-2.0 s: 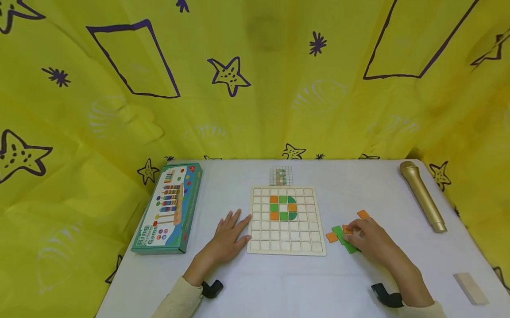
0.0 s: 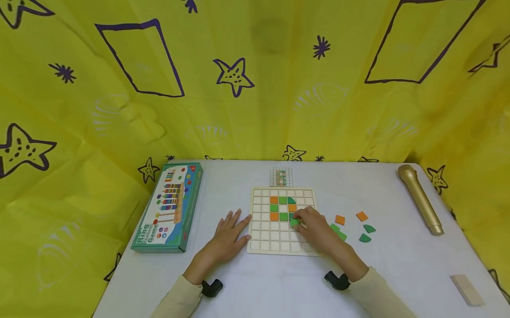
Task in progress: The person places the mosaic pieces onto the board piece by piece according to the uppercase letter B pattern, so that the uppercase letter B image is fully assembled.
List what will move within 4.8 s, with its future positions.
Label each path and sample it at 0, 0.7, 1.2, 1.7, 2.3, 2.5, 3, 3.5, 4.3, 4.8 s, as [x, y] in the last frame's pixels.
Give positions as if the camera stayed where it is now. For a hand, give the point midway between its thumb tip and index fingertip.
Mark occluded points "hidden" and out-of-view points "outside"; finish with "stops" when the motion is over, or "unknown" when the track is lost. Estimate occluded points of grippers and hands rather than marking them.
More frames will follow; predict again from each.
light green square tile: [294, 222] [275, 226] stops
orange square tile: [340, 220] [340, 220] [340, 220] [339, 218] [338, 216] [336, 215] [326, 210] [297, 222] [284, 226] [284, 226]
right hand: [298, 224] [278, 229] [281, 229] [333, 216] [341, 216] [339, 216] [329, 211] [298, 221] [289, 229] [296, 227]

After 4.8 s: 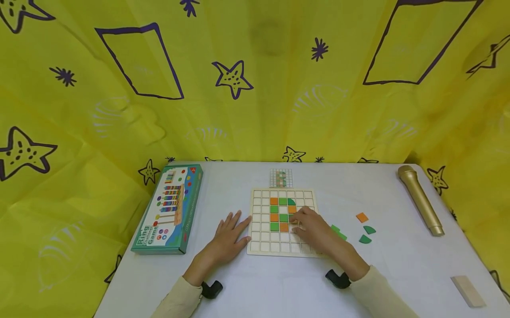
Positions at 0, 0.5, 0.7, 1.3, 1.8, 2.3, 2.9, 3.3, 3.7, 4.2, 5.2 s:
dark green quarter-circle tile: [370, 230] [370, 230] [370, 230] [351, 222] [343, 219] [314, 222] [295, 227] stops
orange square tile: [362, 217] [362, 217] [362, 217] [362, 217] [362, 217] [362, 217] [362, 217] [362, 217] [362, 217] [362, 217] [348, 210]
right hand: [296, 228] [359, 226] [378, 230] [357, 225] [344, 221] [315, 225] [297, 230] [295, 231] [296, 232] [326, 213] [352, 212]

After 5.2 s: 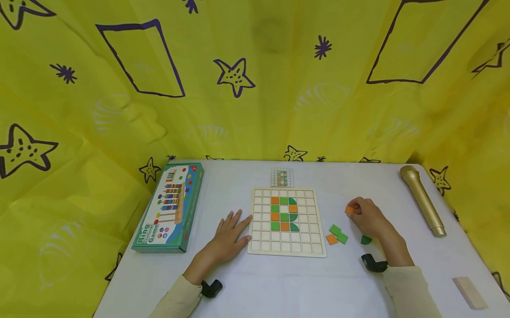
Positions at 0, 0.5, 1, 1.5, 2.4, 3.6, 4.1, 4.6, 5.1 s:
orange square tile: [350, 210] [339, 210] [307, 214] [278, 234] stops
light green square tile: [342, 238] [342, 238] [342, 238] [342, 238] [342, 238] [344, 233] [344, 229] [330, 220] [299, 235]
right hand: [353, 212] [344, 211] [311, 214] [281, 236] [280, 241] [348, 236] [348, 231] [335, 222] [303, 238]

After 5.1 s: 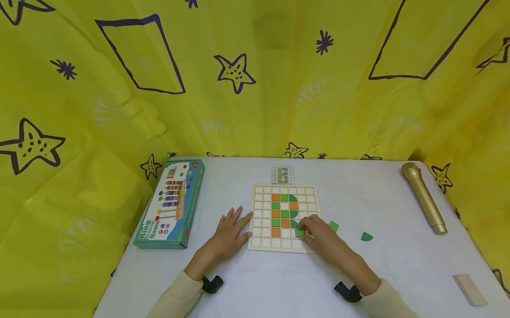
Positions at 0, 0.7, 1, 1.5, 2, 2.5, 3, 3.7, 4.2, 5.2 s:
light green square tile: [334, 226] [334, 226] [334, 224] [334, 221] [334, 217] [330, 215] [325, 214] [278, 240] stops
right hand: [303, 235] [301, 238] [316, 229] [340, 225] [338, 219] [334, 218] [327, 215] [281, 242] [280, 247] [338, 230]

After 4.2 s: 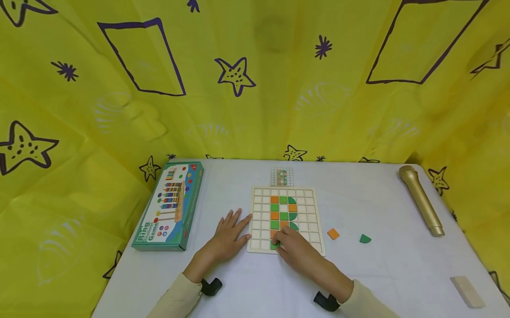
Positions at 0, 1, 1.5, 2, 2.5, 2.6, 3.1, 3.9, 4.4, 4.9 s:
orange square tile: [333, 234] [332, 233] [333, 228] [333, 229] [313, 227] [305, 231] [284, 245] stops
right hand: [280, 249] [337, 232] [336, 229] [337, 230] [317, 228] [308, 232] [289, 249] [290, 249] [325, 233] [363, 235]

